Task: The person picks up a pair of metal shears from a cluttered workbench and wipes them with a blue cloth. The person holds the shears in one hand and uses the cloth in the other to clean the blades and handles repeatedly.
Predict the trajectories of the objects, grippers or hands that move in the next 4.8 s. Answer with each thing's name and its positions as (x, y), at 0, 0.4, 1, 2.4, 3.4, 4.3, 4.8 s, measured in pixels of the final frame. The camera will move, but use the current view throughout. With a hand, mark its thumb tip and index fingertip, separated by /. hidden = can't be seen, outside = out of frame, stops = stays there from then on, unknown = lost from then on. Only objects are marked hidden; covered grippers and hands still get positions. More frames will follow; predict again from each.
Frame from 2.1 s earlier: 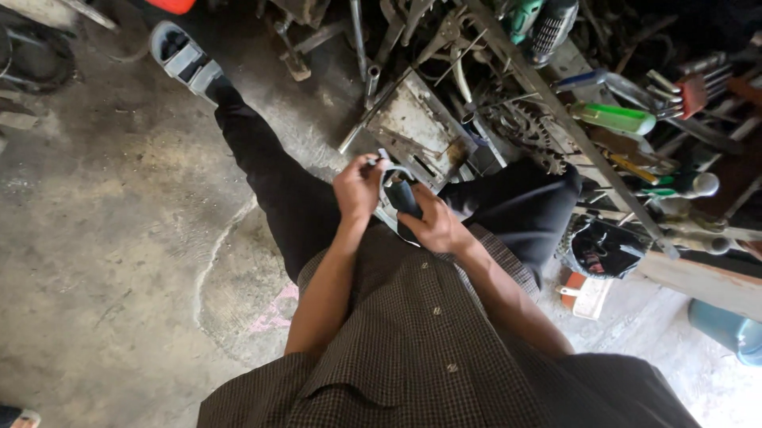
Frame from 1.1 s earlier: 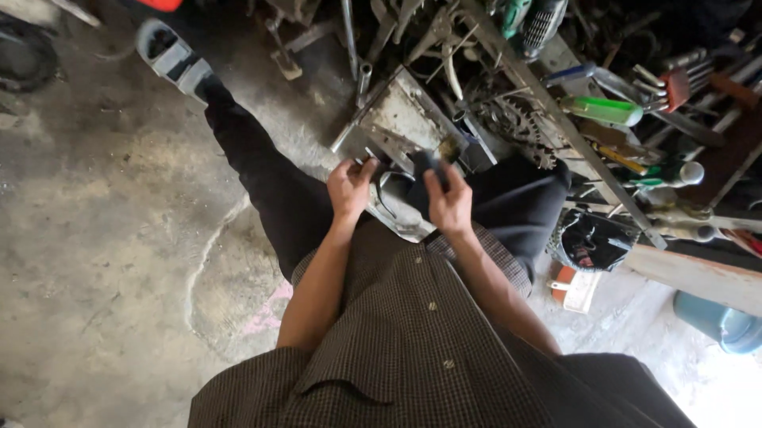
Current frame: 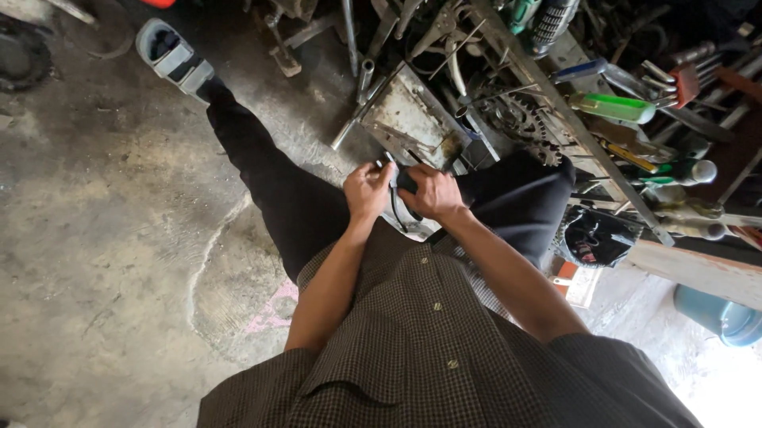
metal shears: (395, 174) (384, 171) (396, 180) (394, 171) (371, 162) (371, 152) (376, 158)
blue cloth: (407, 184) (418, 197) (431, 214) (396, 194) (426, 169) (406, 174) (420, 164)
left hand: (393, 165)/(386, 172) (373, 160)/(369, 166) (390, 167)/(392, 167) (391, 168)/(378, 172) (364, 172)/(363, 164) (384, 177)/(369, 161) (385, 180)/(374, 171)
right hand: (399, 194)/(408, 171) (408, 197)/(418, 184) (412, 183)/(399, 203) (389, 206)/(401, 185) (442, 179)/(445, 137) (407, 199)/(426, 156) (419, 175)/(423, 159)

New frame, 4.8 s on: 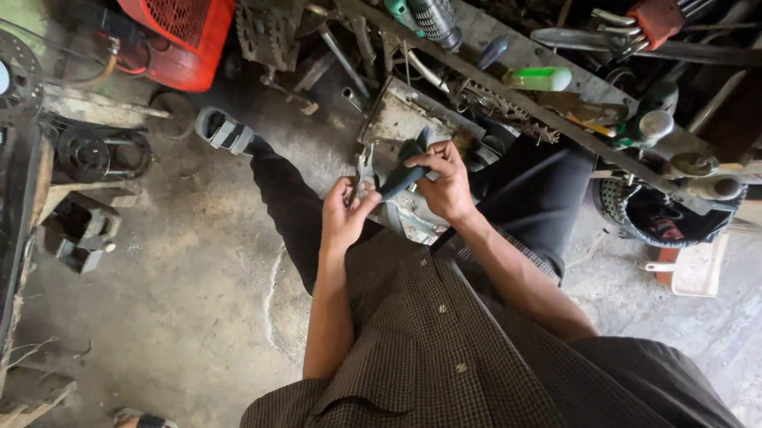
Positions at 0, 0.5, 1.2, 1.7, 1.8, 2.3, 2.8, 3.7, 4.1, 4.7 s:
metal shears: (363, 176) (387, 180) (392, 183) (387, 162) (383, 159) (394, 166) (398, 175) (381, 167) (376, 174) (371, 171)
blue cloth: (407, 169) (398, 199) (403, 211) (404, 196) (402, 191) (406, 160) (408, 200) (407, 203) (408, 205) (413, 208)
left hand: (376, 194)/(365, 189) (377, 190)/(375, 190) (383, 188)/(375, 183) (383, 178)/(383, 184) (380, 176)/(383, 184) (389, 185)/(396, 169) (372, 175)/(376, 162) (385, 178)/(371, 154) (380, 168)/(375, 170) (381, 168)/(379, 163)
right hand: (410, 179)/(407, 164) (402, 194)/(400, 170) (407, 182)/(389, 192) (407, 180)/(397, 188) (403, 180)/(401, 182) (405, 170)/(412, 162) (402, 186)/(410, 193) (401, 187)/(412, 202) (400, 188)/(399, 197) (409, 186)/(405, 201)

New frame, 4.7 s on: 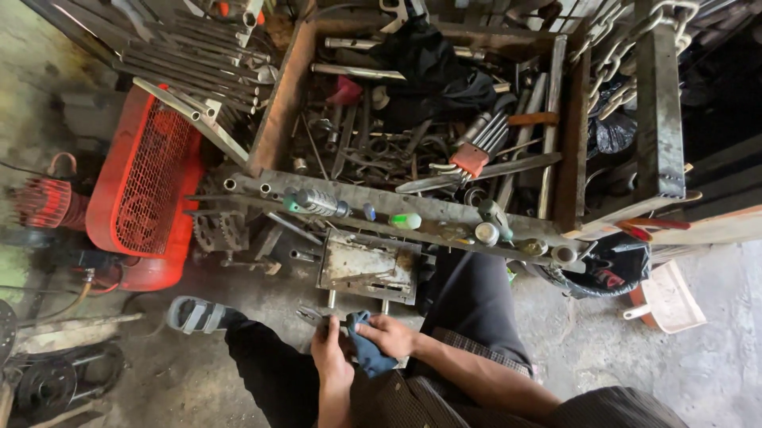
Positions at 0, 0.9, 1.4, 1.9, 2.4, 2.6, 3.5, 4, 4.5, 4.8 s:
metal shears: (324, 323) (319, 319) (299, 332) (348, 345) (347, 340) (338, 340) (338, 346) (345, 345) (348, 338) (342, 342)
blue cloth: (368, 346) (368, 344) (368, 319) (349, 315) (353, 315) (364, 299) (348, 318) (346, 321) (354, 306) (351, 324)
left hand: (331, 318)/(331, 313) (341, 313)/(347, 310) (326, 340)/(328, 343) (371, 358)/(361, 357) (360, 352)/(348, 353) (358, 360)/(342, 371) (343, 353)/(335, 365) (348, 355)/(340, 361) (353, 348)/(345, 361) (356, 352)/(348, 358)
right hand: (357, 328)/(360, 341) (362, 325)/(361, 338) (380, 299)/(365, 309) (351, 320)/(348, 310) (356, 304)/(349, 300) (370, 288)/(365, 282) (349, 327)/(351, 303) (346, 329)/(341, 315) (355, 316)/(357, 297) (352, 327)/(354, 309)

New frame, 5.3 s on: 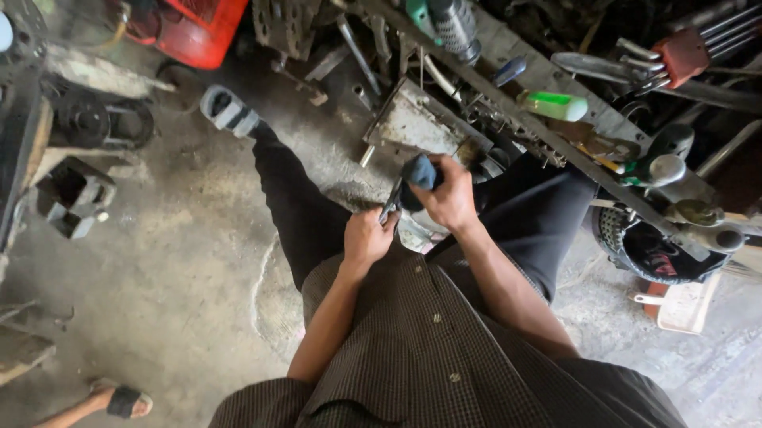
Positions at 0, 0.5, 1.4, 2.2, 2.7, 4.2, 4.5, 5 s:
metal shears: (392, 202) (395, 219) (397, 207) (375, 194) (387, 193) (386, 189) (373, 180) (379, 180)
blue cloth: (417, 177) (441, 166) (415, 174) (402, 185) (411, 173) (405, 175) (393, 200) (401, 207)
left hand: (399, 217)/(385, 222) (392, 232)/(374, 237) (398, 218)/(406, 229) (383, 201)/(389, 214) (394, 203)/(390, 211) (379, 187)/(378, 209) (366, 185)/(368, 204) (385, 188)/(378, 187)
right hand: (413, 186)/(423, 164) (439, 162)/(454, 146) (410, 174)/(407, 164) (394, 191)/(395, 172) (409, 173)/(410, 162) (414, 169)/(408, 162) (398, 185)/(390, 184) (401, 179)/(386, 191)

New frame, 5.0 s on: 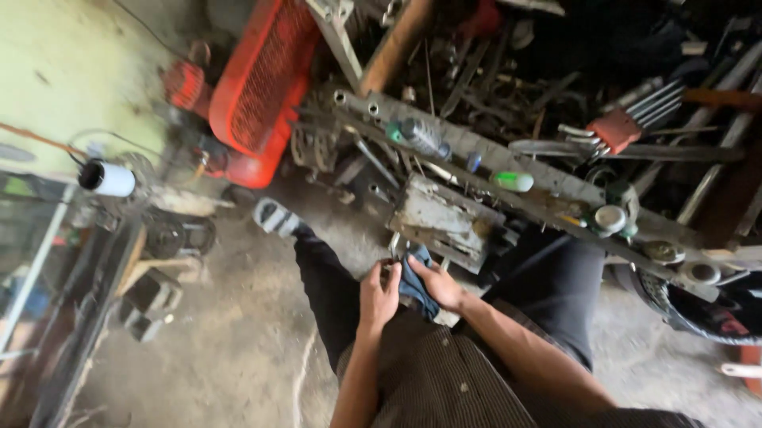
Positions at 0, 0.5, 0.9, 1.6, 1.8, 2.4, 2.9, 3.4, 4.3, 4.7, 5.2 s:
metal shears: (392, 259) (379, 249) (370, 251) (403, 286) (415, 273) (408, 309) (403, 295) (414, 278) (406, 259) (413, 264) (420, 262)
blue cloth: (416, 282) (417, 283) (426, 256) (412, 280) (433, 236) (417, 287) (422, 265) (440, 246) (425, 248) (453, 221) (433, 245)
left hand: (396, 265)/(392, 265) (370, 239)/(369, 235) (351, 233)/(363, 248) (389, 253)/(400, 253) (405, 262)/(410, 271) (398, 271)/(408, 274) (398, 276)/(407, 302) (388, 278)/(413, 295) (398, 280)/(400, 286) (403, 285)/(400, 281) (410, 278)/(411, 285)
right hand: (412, 257)/(401, 269) (413, 270)/(407, 264) (419, 259)/(415, 250) (416, 277)/(408, 272) (430, 247)/(429, 232) (418, 278)/(413, 267) (415, 265)/(411, 251) (430, 241)/(432, 235) (417, 248)/(441, 222) (442, 217)/(466, 205) (450, 224)/(428, 234)

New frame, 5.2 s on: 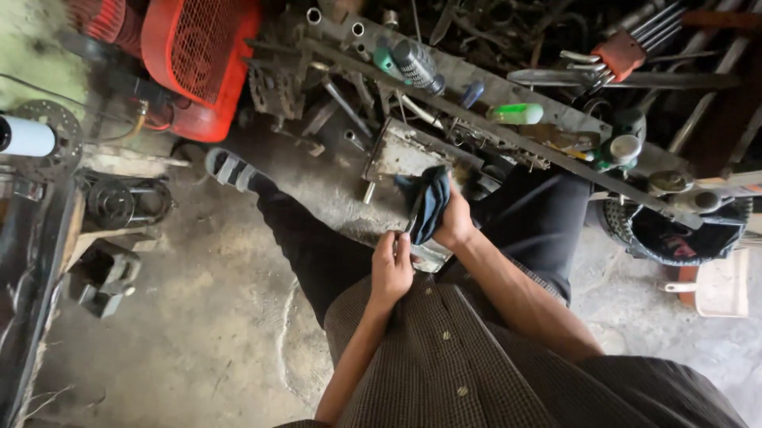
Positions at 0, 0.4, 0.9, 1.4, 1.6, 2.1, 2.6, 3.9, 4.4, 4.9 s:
metal shears: (414, 220) (414, 228) (413, 227) (429, 231) (429, 229) (426, 235) (425, 240) (416, 232) (414, 237) (395, 242)
blue cloth: (427, 201) (429, 204) (426, 209) (451, 198) (446, 199) (444, 199) (439, 202) (438, 199) (424, 207) (406, 224)
left hand: (405, 238)/(406, 245) (410, 244)/(412, 247) (400, 234)/(409, 240) (403, 240)/(415, 248) (406, 239)/(420, 247) (431, 251)/(417, 251) (429, 248)/(417, 260) (417, 248)/(405, 242) (427, 257)/(410, 243) (409, 253)/(391, 241)
right hand: (444, 177)/(422, 190) (442, 180)/(417, 192) (443, 184)/(417, 191) (453, 179)/(438, 185) (458, 178)/(441, 183) (467, 176)/(444, 185) (445, 185)/(429, 195) (432, 190)/(425, 199) (427, 193)/(415, 200) (408, 206)/(400, 221)

